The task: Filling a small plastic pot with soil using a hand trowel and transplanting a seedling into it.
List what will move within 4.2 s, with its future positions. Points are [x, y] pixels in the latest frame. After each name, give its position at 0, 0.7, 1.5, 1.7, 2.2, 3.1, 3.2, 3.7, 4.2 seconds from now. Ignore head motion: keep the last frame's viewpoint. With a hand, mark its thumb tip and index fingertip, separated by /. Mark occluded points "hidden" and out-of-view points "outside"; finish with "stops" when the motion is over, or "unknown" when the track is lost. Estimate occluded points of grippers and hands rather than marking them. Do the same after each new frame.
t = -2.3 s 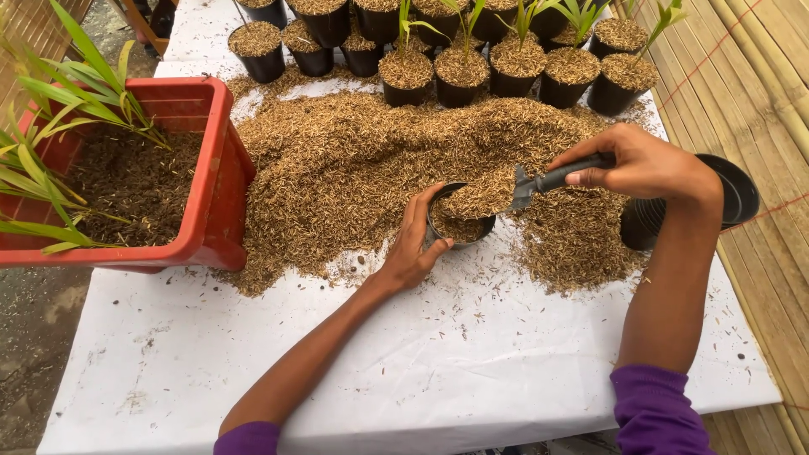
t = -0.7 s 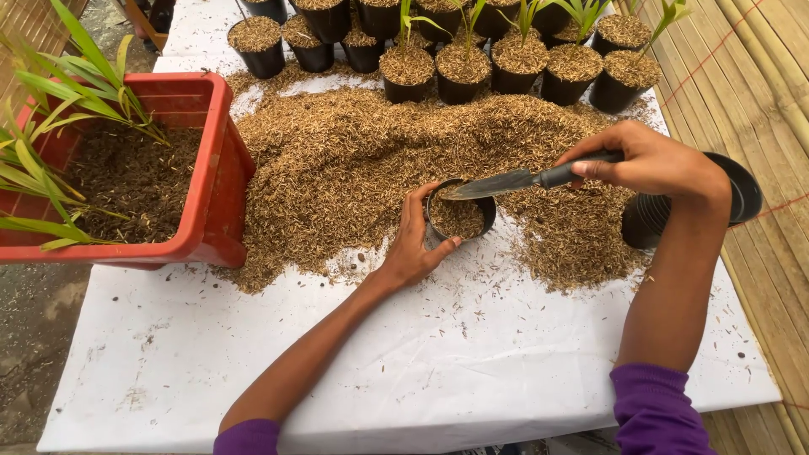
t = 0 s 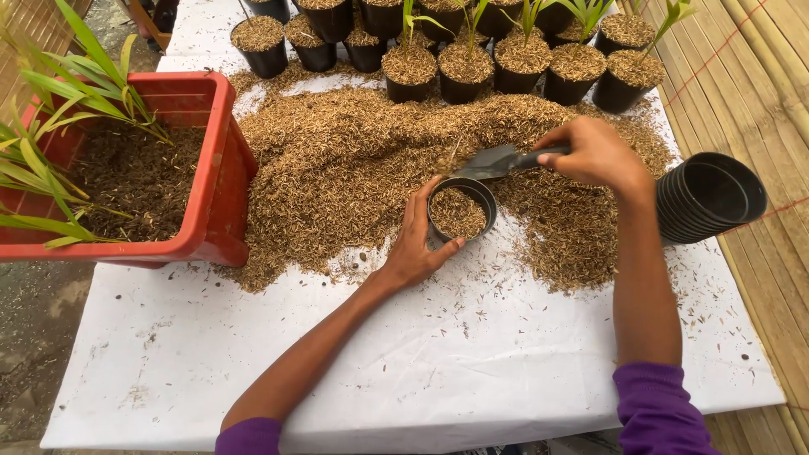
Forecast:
black hand trowel: [516, 161] [486, 160] [538, 181] [537, 180] [537, 180] [484, 166] [486, 166] [493, 169] [494, 160]
right hand: [544, 171]/[538, 163] [521, 167]/[508, 156] [579, 172]/[560, 171] [578, 173]/[559, 172] [577, 169]/[562, 182] [477, 182]/[472, 161] [481, 180]/[477, 159] [490, 179]/[481, 161] [489, 169]/[487, 151]

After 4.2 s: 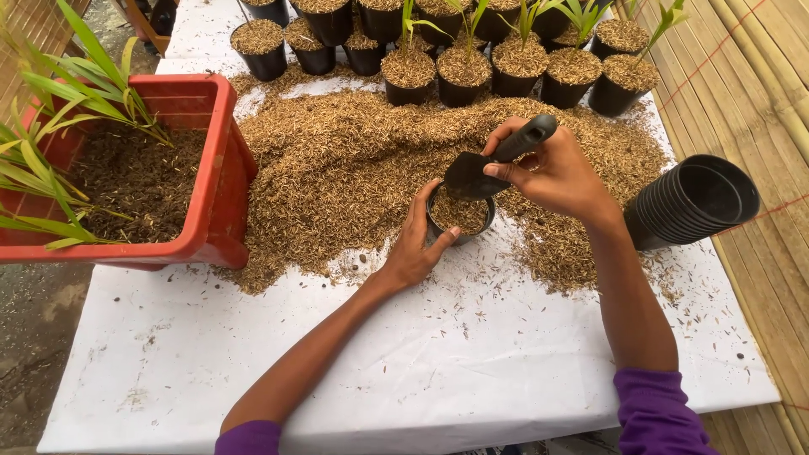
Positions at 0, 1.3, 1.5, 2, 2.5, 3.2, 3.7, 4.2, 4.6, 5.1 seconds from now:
black hand trowel: [494, 161] [473, 169] [484, 160] [476, 170] [484, 162] [489, 160] [505, 151] [502, 166] [495, 168] [491, 164]
left hand: [458, 232]/[438, 183] [469, 240]/[436, 182] stops
right hand: [489, 170]/[487, 152] [466, 174]/[463, 162] [475, 168]/[474, 152] [469, 177]/[466, 161] [474, 169]/[472, 156] [482, 167]/[481, 153] [494, 155]/[497, 141] [492, 175]/[491, 159] [484, 175]/[483, 159] [484, 168]/[482, 155]

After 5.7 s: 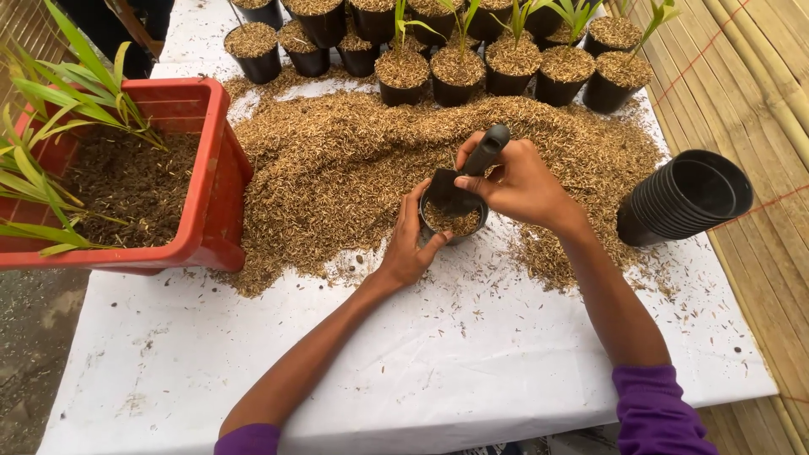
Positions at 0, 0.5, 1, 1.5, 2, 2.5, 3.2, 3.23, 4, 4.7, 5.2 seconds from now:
left hand: [449, 236]/[430, 183] [433, 228]/[428, 181] [416, 212]/[420, 186] [409, 202]/[428, 191] [464, 248]/[432, 188] [445, 243]/[435, 191] [431, 231]/[433, 179] [431, 230]/[433, 178] [429, 221]/[436, 177] [428, 222]/[435, 180] [434, 225]/[440, 185]

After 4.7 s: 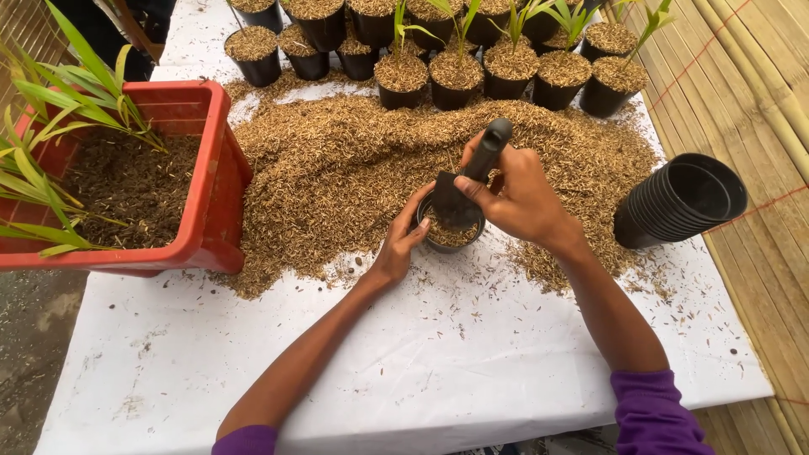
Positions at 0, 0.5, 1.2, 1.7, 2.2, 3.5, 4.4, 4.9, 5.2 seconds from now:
black hand trowel: [470, 178] [470, 182] [470, 174] [470, 178] [469, 171] [474, 168] [479, 182] [485, 182] [495, 180]
right hand: [457, 184]/[461, 164] [458, 196]/[456, 177] [460, 184]/[461, 167] [459, 187]/[458, 171] [458, 185]/[457, 165] [468, 171]/[469, 155] [476, 193]/[471, 178] [484, 197]/[476, 183] [492, 193]/[486, 179]

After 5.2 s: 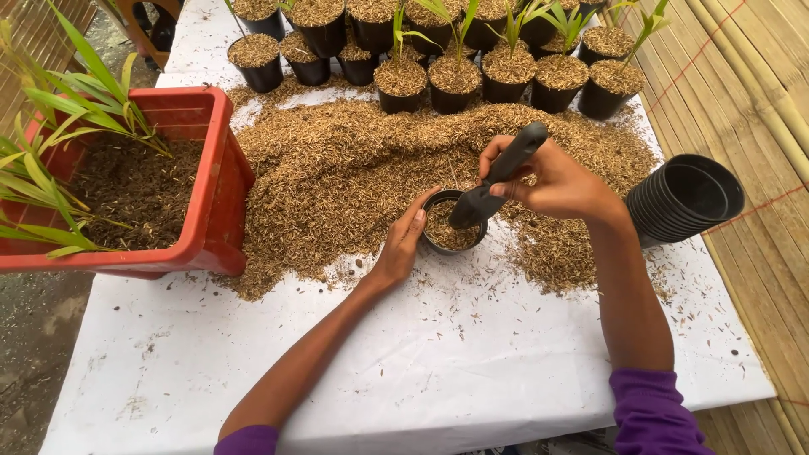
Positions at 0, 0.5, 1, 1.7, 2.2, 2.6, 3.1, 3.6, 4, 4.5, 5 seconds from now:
black hand trowel: [493, 182] [539, 141] [549, 180] [523, 173] [507, 160] [505, 160] [510, 153] [523, 147] [548, 145] [540, 152] [536, 149]
left hand: [417, 217]/[433, 192] [420, 203]/[423, 180] [257, 93]/[259, 110] [196, 135]/[195, 129] [136, 135]/[156, 118] [128, 110]/[66, 69] [155, 61]/[59, 54] [164, 113]/[95, 61] [159, 131]/[122, 76] [147, 135]/[124, 102] [143, 126]/[135, 139]
right hand: [491, 195]/[485, 181] [528, 143]/[539, 129] [539, 183]/[553, 165] [512, 177]/[524, 158] [496, 168]/[506, 143] [495, 166]/[506, 147] [499, 161]/[510, 142] [514, 145]/[525, 141] [559, 125]/[589, 117] [553, 131]/[617, 87] [415, 114]/[425, 80]

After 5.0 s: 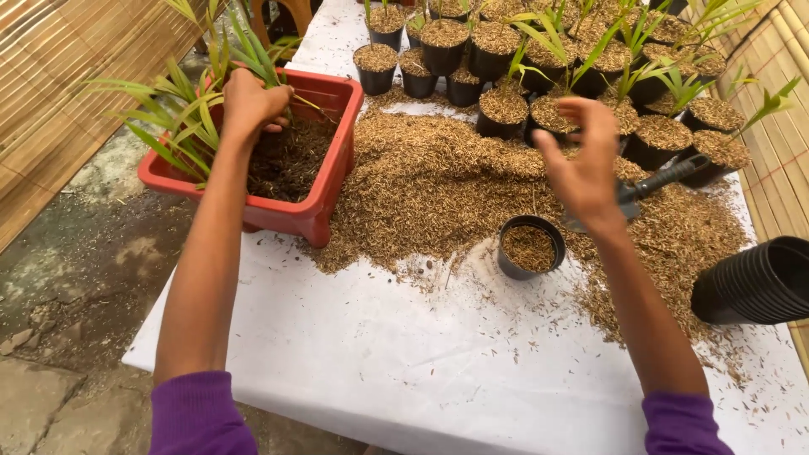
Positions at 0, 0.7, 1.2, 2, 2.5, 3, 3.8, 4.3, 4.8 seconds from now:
green seedling: hidden hidden hidden hidden hidden [298, 99] [403, 65] [501, 132] [557, 139]
left hand: [291, 93]/[281, 102] [283, 117]/[271, 102] [269, 80]/[262, 64] [243, 89]/[236, 72] [229, 86]/[233, 76] [263, 93]/[273, 100] [277, 130]/[265, 104] [294, 129]/[294, 122] [500, 192]/[507, 159]
right hand: [536, 131]/[554, 103] [319, 133]/[319, 120] [304, 108]/[289, 101] [310, 110]/[303, 114] [306, 132]/[310, 129] [309, 132]/[314, 131] [363, 70]/[340, 78] [448, 151]/[429, 115] [508, 164]/[487, 139]

